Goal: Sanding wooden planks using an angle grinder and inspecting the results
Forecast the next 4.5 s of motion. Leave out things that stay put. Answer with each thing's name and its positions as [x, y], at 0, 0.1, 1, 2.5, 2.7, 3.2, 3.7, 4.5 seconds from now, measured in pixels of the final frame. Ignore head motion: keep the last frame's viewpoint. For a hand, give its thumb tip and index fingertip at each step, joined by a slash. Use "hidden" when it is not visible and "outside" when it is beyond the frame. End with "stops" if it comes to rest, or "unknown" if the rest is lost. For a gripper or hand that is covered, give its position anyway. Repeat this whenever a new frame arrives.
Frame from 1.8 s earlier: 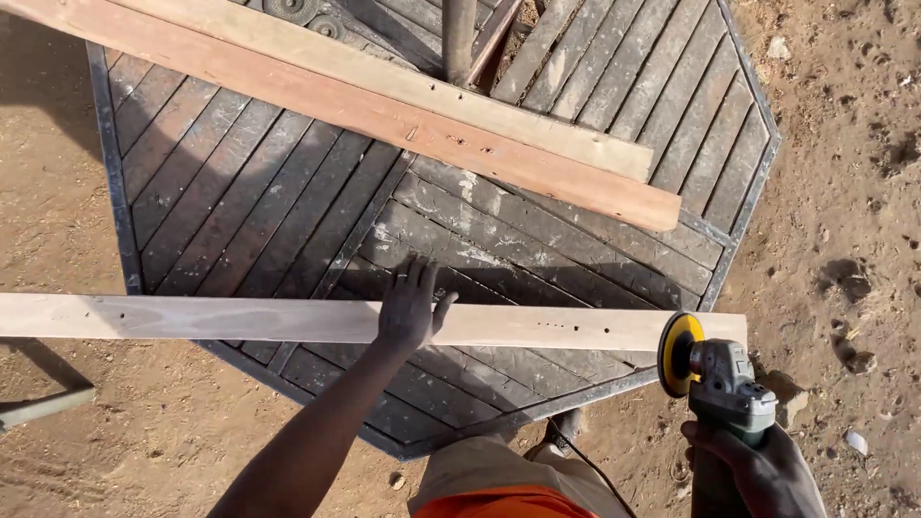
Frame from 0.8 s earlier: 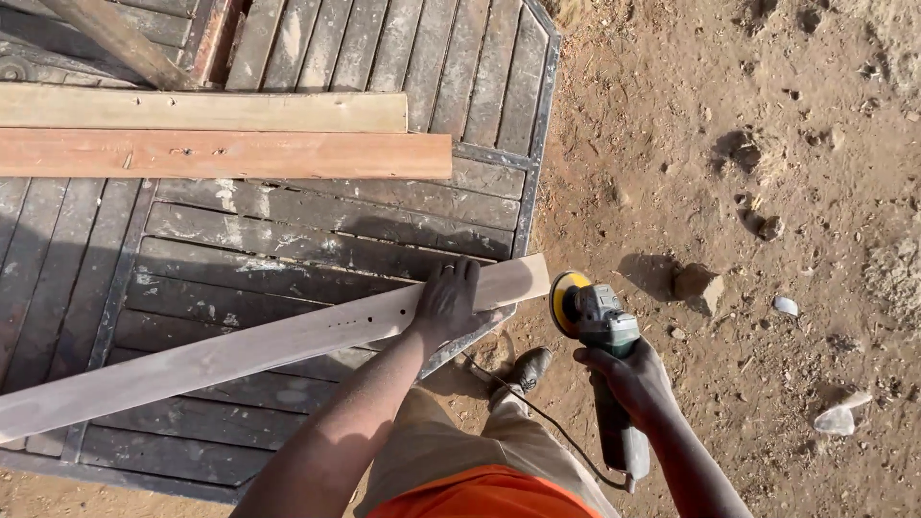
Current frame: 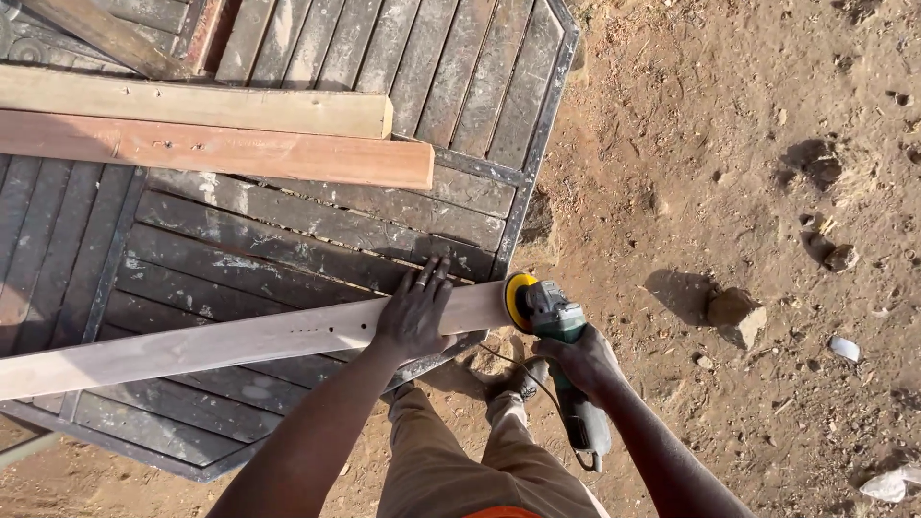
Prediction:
green angle grinder with sanding disc: [564, 345] [566, 368] [581, 412] [575, 427] [562, 400] [565, 451] [565, 396] [566, 419]
pale pinkish wooden plank: [252, 340] [252, 339] [256, 339] [238, 333] [239, 332] [245, 321] [251, 293] [256, 298]
left hand: [452, 342]/[445, 289] [468, 334]/[454, 274] [466, 333]/[454, 274] [443, 343]/[449, 304] [448, 341]/[446, 304] [456, 336]/[451, 295] [441, 319]/[462, 258] [462, 329]/[465, 265]
right hand: [528, 347]/[549, 347] [543, 375]/[547, 369] [556, 425]/[561, 413] [539, 432]/[557, 431] [525, 398]/[543, 398] [536, 459]/[560, 447] [539, 394]/[548, 395] [526, 418]/[547, 421]

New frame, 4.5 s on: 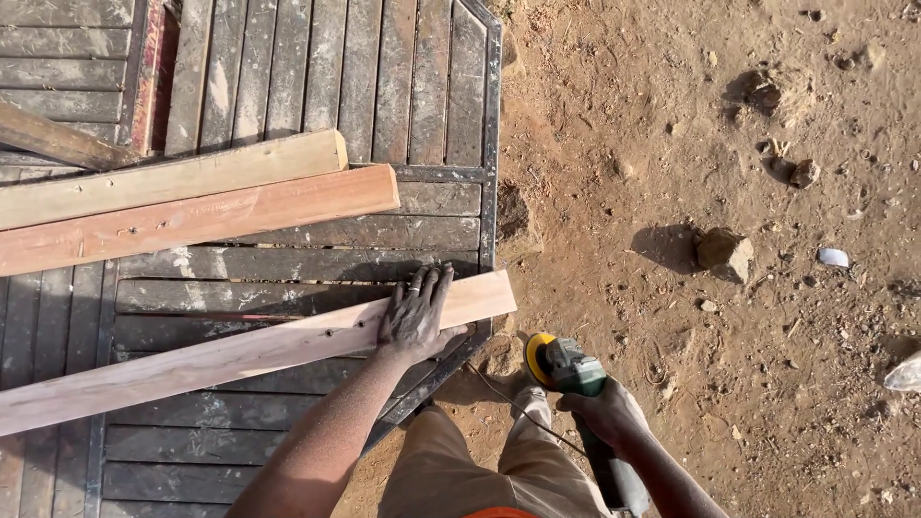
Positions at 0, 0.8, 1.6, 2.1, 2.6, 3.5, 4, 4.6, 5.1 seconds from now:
green angle grinder with sanding disc: [586, 394] [583, 402] [587, 350] [566, 369] [561, 332] [582, 400] [625, 409] [618, 409] [616, 404]
pale pinkish wooden plank: [252, 354] [250, 356] [245, 322] [243, 328] [245, 325] [244, 327] [252, 352] [224, 360] [177, 373]
left hand: [463, 333]/[450, 271] [468, 332]/[443, 272] [439, 305]/[444, 268] [444, 309]/[442, 276] [438, 294]/[436, 271] [454, 310]/[450, 270] [435, 348]/[431, 298] [446, 346]/[441, 295] [458, 359]/[439, 305]
right hand: [547, 403]/[568, 401] [561, 426]/[570, 417] [554, 355]/[574, 358] [532, 383]/[552, 380] [524, 334]/[546, 338] [556, 406]/[556, 394] [598, 421]/[596, 397] [597, 428]/[598, 392] [586, 430]/[614, 401]

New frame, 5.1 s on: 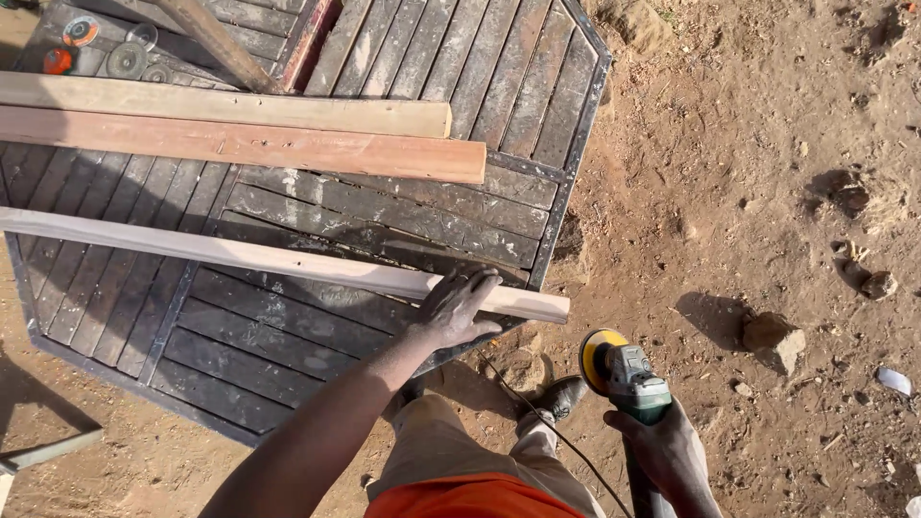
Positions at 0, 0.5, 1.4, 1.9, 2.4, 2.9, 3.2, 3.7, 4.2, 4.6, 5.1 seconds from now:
green angle grinder with sanding disc: [642, 403] [511, 352] [524, 309] [604, 334] [426, 274] [260, 262] [446, 287] [549, 331] [356, 285] [265, 274] [204, 276]
pale pinkish wooden plank: [273, 260] [219, 251] [243, 253] [248, 253] [211, 251] [196, 250] [226, 252] [231, 249] [170, 251] stops
left hand: [500, 329]/[498, 276] [254, 292]/[218, 238] [216, 293]/[218, 251] [220, 294]/[220, 248] [212, 292]/[221, 250] [195, 297]/[214, 259] [192, 292]/[211, 257] [204, 290]/[201, 245] [289, 343]/[306, 310] [205, 367]/[196, 340] [131, 366]/[133, 345]
right hand: [608, 416]/[639, 404] [476, 367]/[534, 367] [496, 321]/[545, 325] [573, 338]/[633, 351] [407, 297]/[451, 288] [248, 290]/[283, 270] [425, 312]/[467, 305] [520, 322]/[541, 335] [334, 267]/[354, 272] [281, 244]/[297, 247] [234, 243]/[241, 253]

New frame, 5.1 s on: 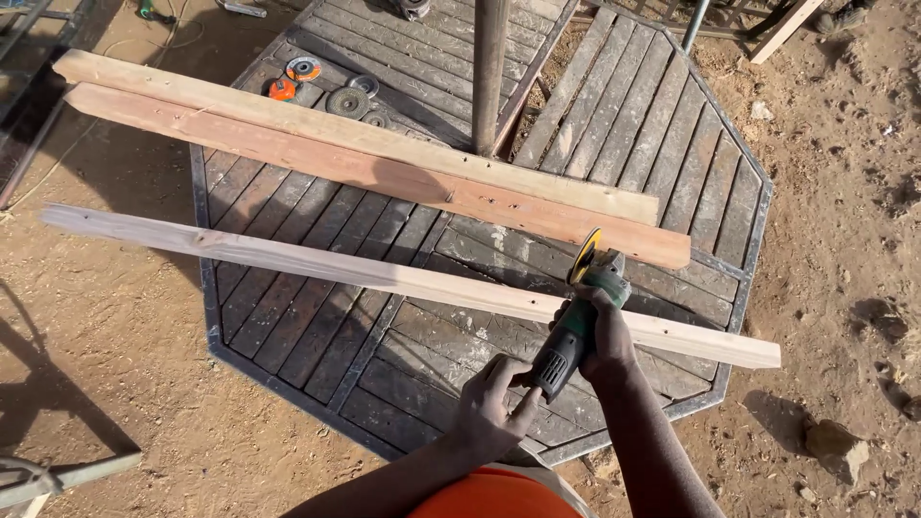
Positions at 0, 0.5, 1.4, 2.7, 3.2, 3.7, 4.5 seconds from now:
green angle grinder with sanding disc: [581, 317] [553, 322] [518, 311] [502, 330] stops
left hand: [535, 391]/[533, 372] [551, 381]/[560, 387] [529, 378]/[532, 376] [524, 391]/[517, 382] [523, 390]/[517, 380] [521, 391]/[514, 382] [524, 397]/[515, 387]
right hand: [579, 290]/[573, 299] [548, 308]/[535, 314] [509, 317]/[498, 309] [471, 340]/[484, 336] stops

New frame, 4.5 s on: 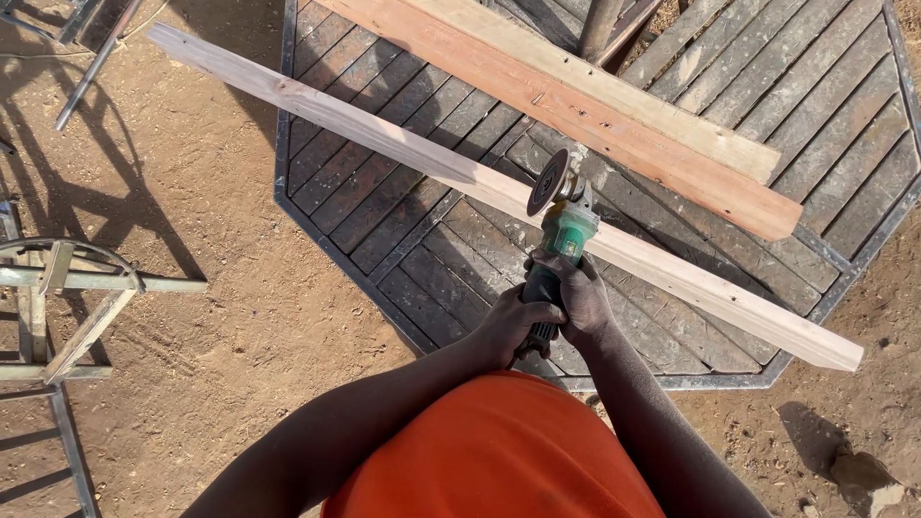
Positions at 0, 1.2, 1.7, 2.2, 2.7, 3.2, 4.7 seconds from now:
green angle grinder with sanding disc: [560, 250] [556, 248] [556, 248] [555, 249] [569, 251] [569, 252] [450, 261]
pale pinkish wooden plank: [486, 184] [486, 184] [486, 184] [486, 184] [486, 184] [486, 184] [461, 166]
left hand: [565, 314]/[557, 306] [568, 312]/[556, 304] [569, 313]/[556, 304] [567, 313]/[557, 302] [571, 322]/[560, 306] [571, 322]/[561, 306] [492, 284]/[476, 299]
right hand: [526, 250]/[537, 252] [525, 251]/[536, 249] [527, 252]/[537, 249] [577, 226]/[579, 230] [574, 177]/[575, 168] [572, 186]/[572, 177] [484, 194]/[509, 181]

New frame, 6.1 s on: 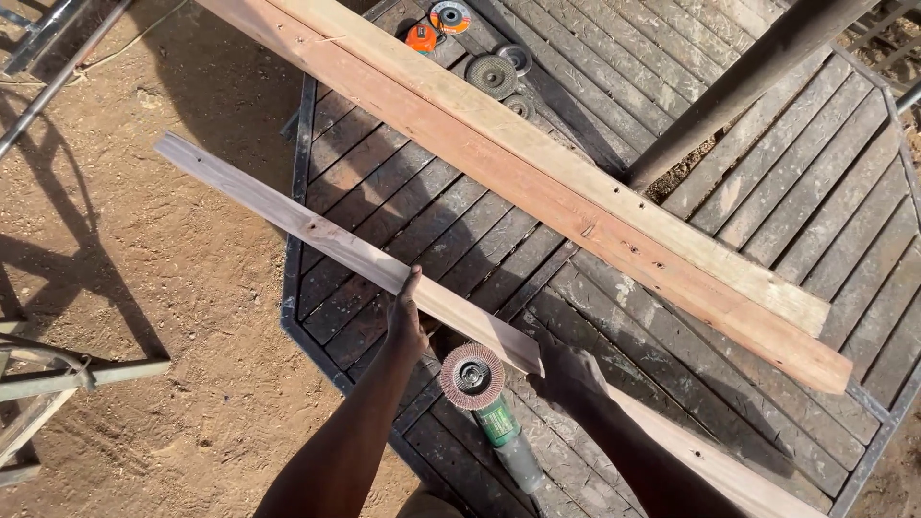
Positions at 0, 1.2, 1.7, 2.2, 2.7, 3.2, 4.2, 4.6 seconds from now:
pale pinkish wooden plank: [482, 329] outside outside outside outside outside outside outside
left hand: [422, 254]/[395, 283] outside outside outside outside outside outside outside
right hand: [535, 382]/[540, 346] outside unknown

